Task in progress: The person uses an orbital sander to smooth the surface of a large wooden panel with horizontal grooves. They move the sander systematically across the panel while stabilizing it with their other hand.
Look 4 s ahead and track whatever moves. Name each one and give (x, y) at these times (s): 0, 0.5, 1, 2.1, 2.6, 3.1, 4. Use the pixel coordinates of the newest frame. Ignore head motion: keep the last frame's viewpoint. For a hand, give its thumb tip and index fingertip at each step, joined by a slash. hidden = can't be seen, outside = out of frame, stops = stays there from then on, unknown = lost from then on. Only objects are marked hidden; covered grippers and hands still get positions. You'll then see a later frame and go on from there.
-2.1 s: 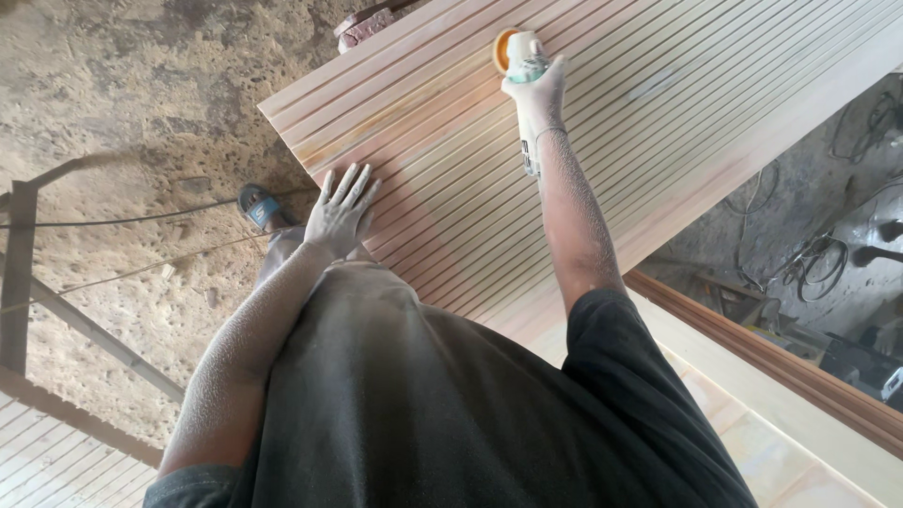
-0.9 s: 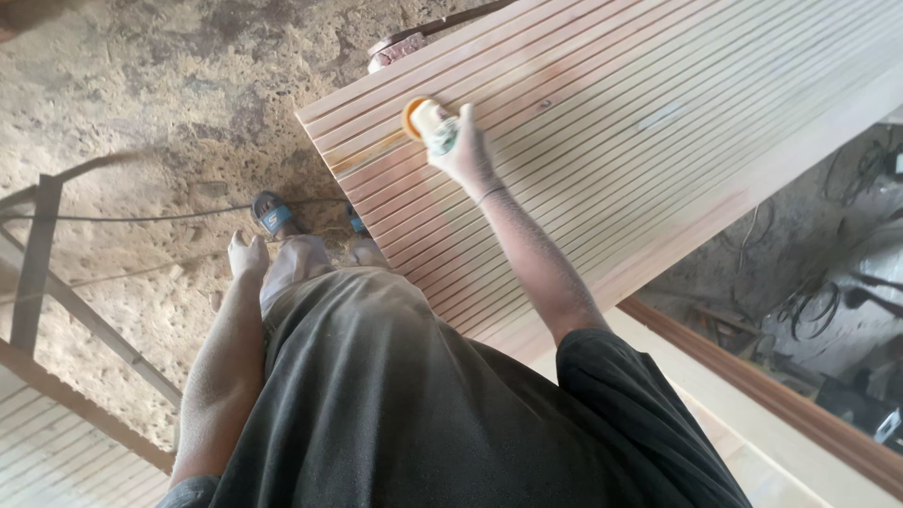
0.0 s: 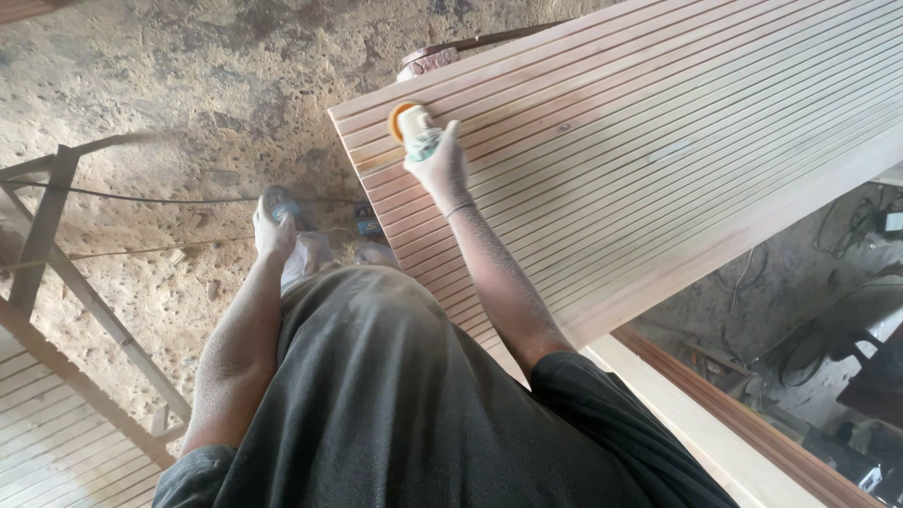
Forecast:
white electric sander with orange disc: (423, 143) (408, 145) (547, 106) (372, 146) (464, 107) (576, 70) (451, 134)
left hand: (288, 209)/(261, 190) (355, 171)/(338, 130) (421, 211)/(424, 172) (305, 139)/(274, 110) (376, 160)/(359, 118) (386, 159)/(364, 113) (386, 144)/(372, 104)
right hand: (408, 155)/(441, 129) (398, 166)/(425, 130) (522, 117)/(575, 86) (366, 165)/(395, 124) (445, 125)/(479, 93) (557, 71)/(607, 55) (439, 149)/(466, 122)

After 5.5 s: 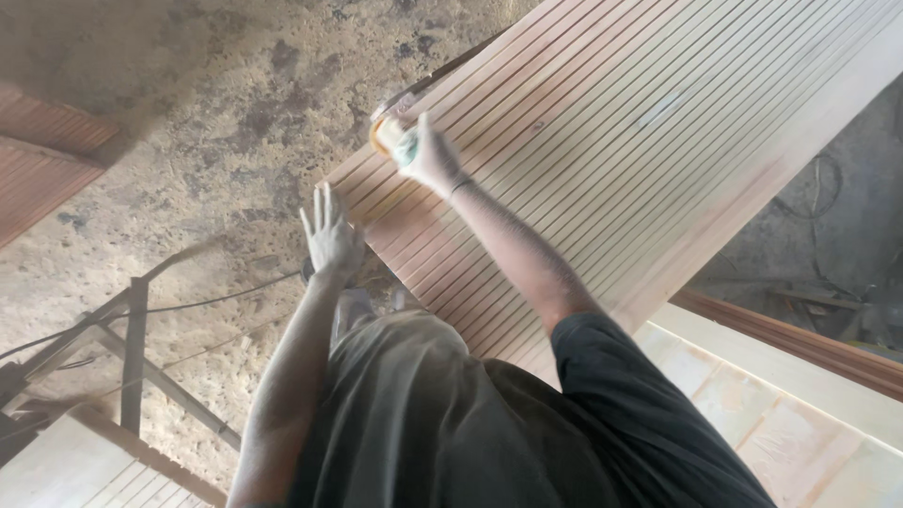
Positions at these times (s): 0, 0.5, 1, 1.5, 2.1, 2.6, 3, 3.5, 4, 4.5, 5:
white electric sander with orange disc: (404, 147) (545, 149) (444, 252) (483, 223) (588, 169) (483, 264) (498, 262) (617, 206) (699, 235) (598, 290) (610, 292)
left hand: (359, 224)/(335, 191) (446, 302)/(446, 271) (362, 248)/(340, 213) (405, 245)/(398, 212) (426, 272)/(425, 241) (430, 260)/(429, 227) (445, 248)/(439, 215) (515, 285)/(495, 259) (575, 353)/(580, 327) (581, 300)/(559, 275) (558, 295)/(540, 273)
right hand: (397, 168)/(415, 130) (520, 130)/(562, 105) (437, 266)/(471, 227) (470, 243)/(505, 207) (565, 178)/(607, 162) (472, 282)/(505, 250) (486, 286)/(513, 252) (603, 218)/(635, 200) (692, 222)/(723, 208) (590, 305)/(617, 282) (604, 302)/(623, 274)

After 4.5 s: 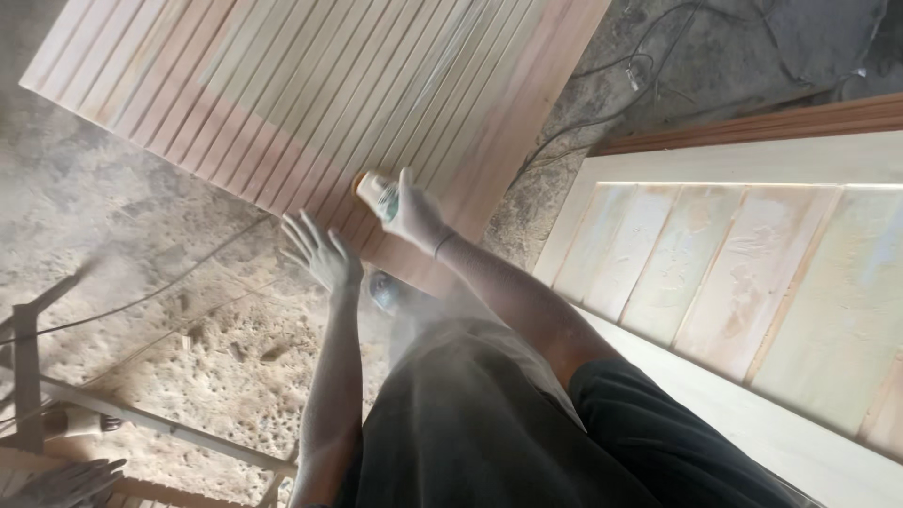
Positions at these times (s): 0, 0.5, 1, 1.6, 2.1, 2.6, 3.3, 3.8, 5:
white electric sander with orange disc: (385, 200) (386, 199) (364, 155) (312, 173) (250, 306) (290, 226) (451, 146) (530, 58) (293, 279)
left hand: (332, 229)/(299, 211) (318, 233)/(281, 219) (242, 260)/(189, 255) (240, 319)/(194, 317) (191, 359)/(162, 362) (230, 303)/(191, 297) (250, 293)/(212, 298) (244, 298)/(203, 304) (270, 317)/(226, 316)
right hand: (387, 222)/(405, 180) (385, 214)/(392, 170) (358, 182)/(361, 136) (301, 193)/(309, 125) (263, 320)/(247, 280) (303, 244)/(293, 191) (445, 167)/(468, 117) (510, 73)/(556, 20) (304, 288)/(287, 234)

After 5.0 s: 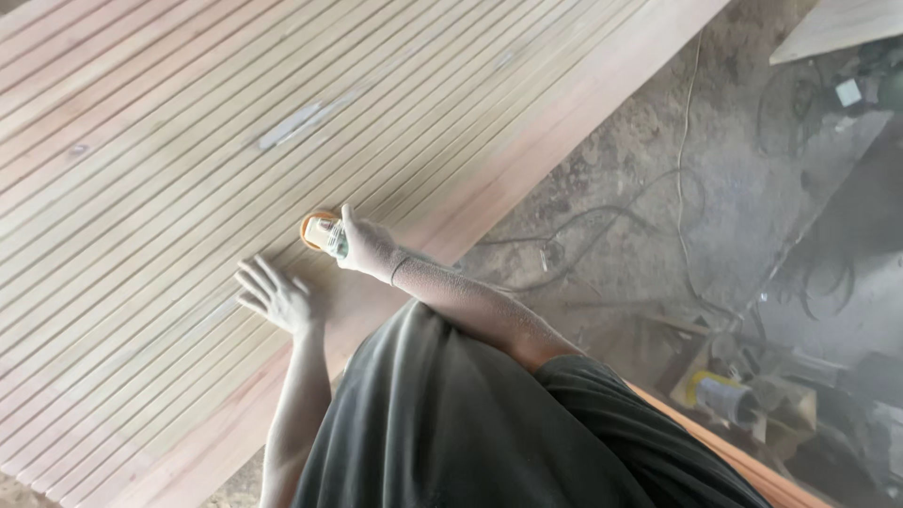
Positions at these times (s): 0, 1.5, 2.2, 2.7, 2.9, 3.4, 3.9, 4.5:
white electric sander with orange disc: (333, 237) (410, 37) (240, 248) (223, 242) (241, 194) (362, 98) (434, 71) (336, 166)
left hand: (293, 268)/(255, 251) (257, 286)/(197, 309) (273, 314)/(231, 307) (221, 366)/(190, 374) (197, 367)/(167, 379) (209, 317)/(171, 320) (273, 295)/(230, 281) (268, 289)/(225, 272)
right hand: (338, 249)/(348, 194) (382, 38)/(418, 1) (243, 266)/(234, 210) (242, 260)/(221, 204) (255, 214)/(243, 156) (356, 125)/(369, 57) (413, 86)/(447, 38) (324, 183)/(338, 138)

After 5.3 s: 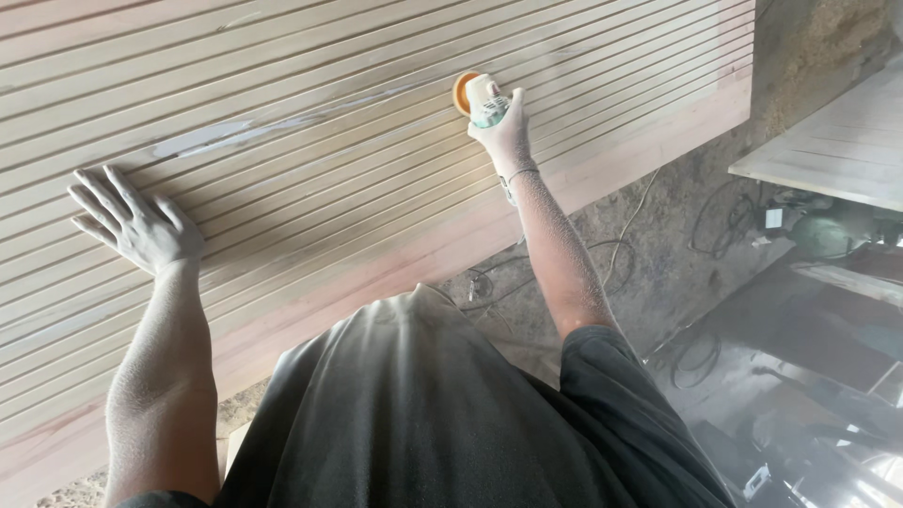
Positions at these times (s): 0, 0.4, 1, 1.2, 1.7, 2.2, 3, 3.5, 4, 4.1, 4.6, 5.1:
white electric sander with orange disc: (490, 113) (529, 111) (314, 145) (278, 145) (417, 118) (459, 100) (266, 131) (374, 85) (493, 54) (519, 54) (554, 49) (322, 83)
left hand: (163, 194)/(99, 163) (165, 196)/(97, 164) (172, 183)/(105, 144) (174, 183)/(106, 142) (178, 191)/(111, 153) (181, 192)/(117, 157) (177, 175)/(110, 135) (170, 179)/(103, 141) (170, 177)/(101, 139) (171, 176)/(101, 137) (170, 183)/(97, 144) (193, 173)/(124, 132)
right hand: (468, 126)/(502, 98) (508, 106)/(561, 89) (305, 166)/(341, 122) (280, 172)/(309, 103) (404, 143)/(440, 93) (439, 117)/(475, 80) (264, 156)/(295, 93) (362, 108)/(401, 48) (471, 63)/(528, 26) (493, 55)/(558, 23) (533, 32)/(582, 29) (307, 102)/(353, 49)

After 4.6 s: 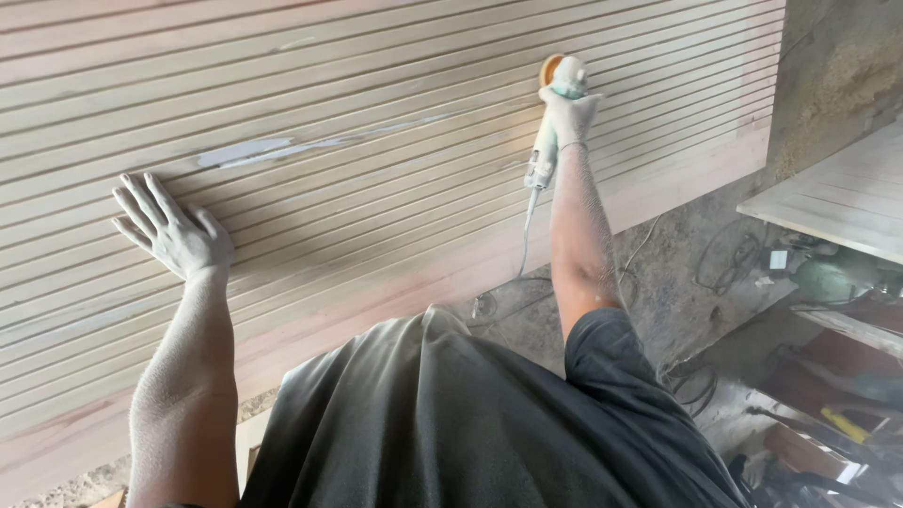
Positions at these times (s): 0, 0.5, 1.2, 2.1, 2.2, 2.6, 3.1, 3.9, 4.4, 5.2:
white electric sander with orange disc: (560, 103) (353, 124) (447, 105) (550, 90) (537, 81) (393, 87) (263, 126) (359, 143) (398, 113) (219, 153)
left hand: (202, 210)/(140, 171) (224, 202)/(166, 161) (237, 204)/(181, 164) (230, 209)/(170, 170) (231, 206)/(172, 167) (248, 191)/(190, 150) (222, 185)/(168, 146) (275, 190)/(249, 150) (243, 184)/(230, 142) (63, 145)/(8, 121)
right hand: (543, 87)/(586, 87) (337, 141)/(383, 97) (428, 125)/(466, 85) (529, 80)/(584, 77) (517, 74)/(562, 71) (363, 99)/(408, 70) (262, 159)/(293, 99) (338, 158)/(371, 130) (372, 115)/(434, 99) (221, 179)/(246, 129)

